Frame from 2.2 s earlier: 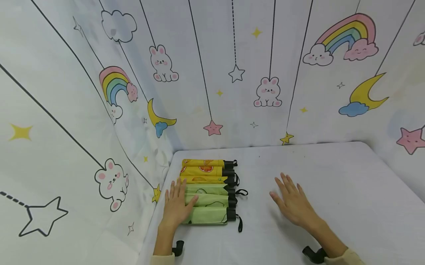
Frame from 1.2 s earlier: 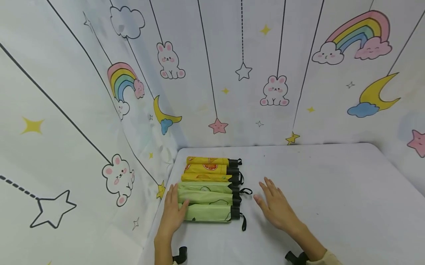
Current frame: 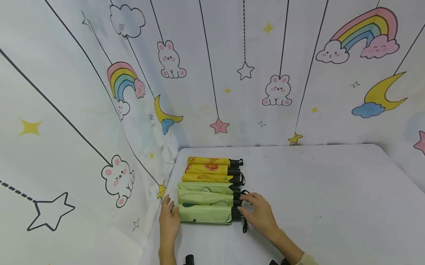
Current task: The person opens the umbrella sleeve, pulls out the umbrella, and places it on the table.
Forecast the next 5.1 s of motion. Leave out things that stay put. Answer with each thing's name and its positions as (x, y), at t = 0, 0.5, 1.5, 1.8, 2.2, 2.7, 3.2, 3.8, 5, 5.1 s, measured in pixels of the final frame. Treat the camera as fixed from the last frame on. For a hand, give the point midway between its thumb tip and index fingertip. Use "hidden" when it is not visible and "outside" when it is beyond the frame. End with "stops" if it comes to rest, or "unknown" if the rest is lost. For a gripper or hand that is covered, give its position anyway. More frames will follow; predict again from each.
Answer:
black and red folding umbrella: (236, 213) (235, 214) (234, 213) (233, 213) (232, 211) (233, 211) (235, 211) (238, 211) (246, 213) (246, 213)
right hand: (241, 205) (237, 214) (236, 214) (235, 212) (234, 210) (236, 209) (241, 209) (248, 209) (265, 211) (266, 211)

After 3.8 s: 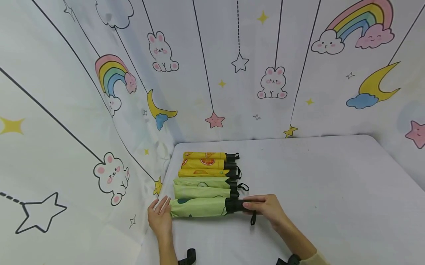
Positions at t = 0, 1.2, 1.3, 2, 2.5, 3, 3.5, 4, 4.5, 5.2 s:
black and red folding umbrella: (235, 205) (243, 207) (243, 207) (246, 208) (249, 208) (253, 208) (258, 211) (262, 213) (269, 214) (272, 216)
right hand: (245, 203) (261, 204) (262, 205) (269, 206) (276, 207) (285, 208) (294, 211) (302, 214) (307, 215) (309, 216)

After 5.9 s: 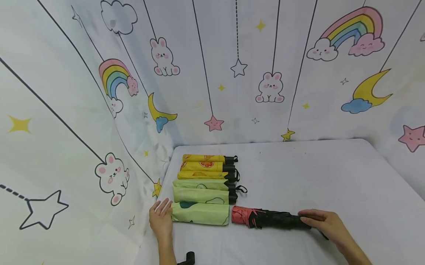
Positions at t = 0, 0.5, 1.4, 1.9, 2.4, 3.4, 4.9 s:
left hand: (165, 205) (167, 202) (167, 194) (169, 192) (170, 190) (170, 186) (168, 189)
right hand: (302, 216) (291, 206) (259, 197) (247, 196) (238, 198) (234, 199) (232, 189)

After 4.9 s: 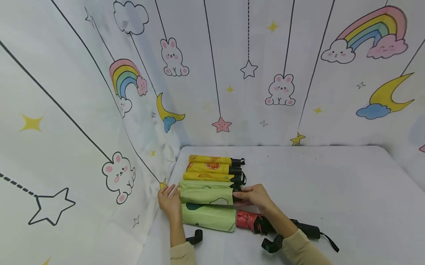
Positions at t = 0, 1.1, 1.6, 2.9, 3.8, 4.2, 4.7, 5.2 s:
black folding umbrella with orange tip: (236, 195) (240, 195) (243, 194) (252, 198) (258, 200) (262, 201) (266, 204) (270, 206)
right hand: (238, 193) (248, 194) (255, 193) (273, 198) (285, 200) (293, 202) (301, 206) (306, 209)

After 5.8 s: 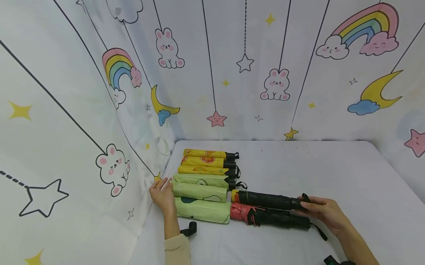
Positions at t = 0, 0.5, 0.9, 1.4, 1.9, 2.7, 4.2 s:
black folding umbrella with orange tip: (268, 200) (270, 201) (270, 201) (251, 199) stops
left hand: (165, 182) (164, 183) (166, 183) (167, 180) (167, 176) (170, 172) (170, 175)
right hand: (302, 203) (302, 203) (304, 199) (298, 190) (274, 184) (250, 179) (233, 189)

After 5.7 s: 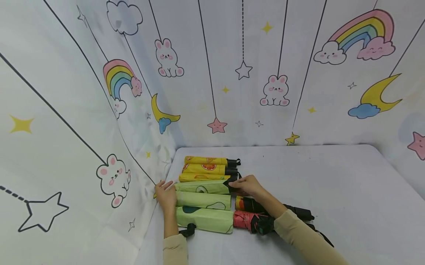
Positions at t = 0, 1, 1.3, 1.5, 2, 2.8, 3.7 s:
black folding umbrella: (231, 183) (231, 186) (231, 185) (231, 185) (232, 186) (236, 186) (241, 186)
right hand: (232, 186) (231, 186) (233, 185) (235, 185) (238, 185) (246, 184) (258, 184)

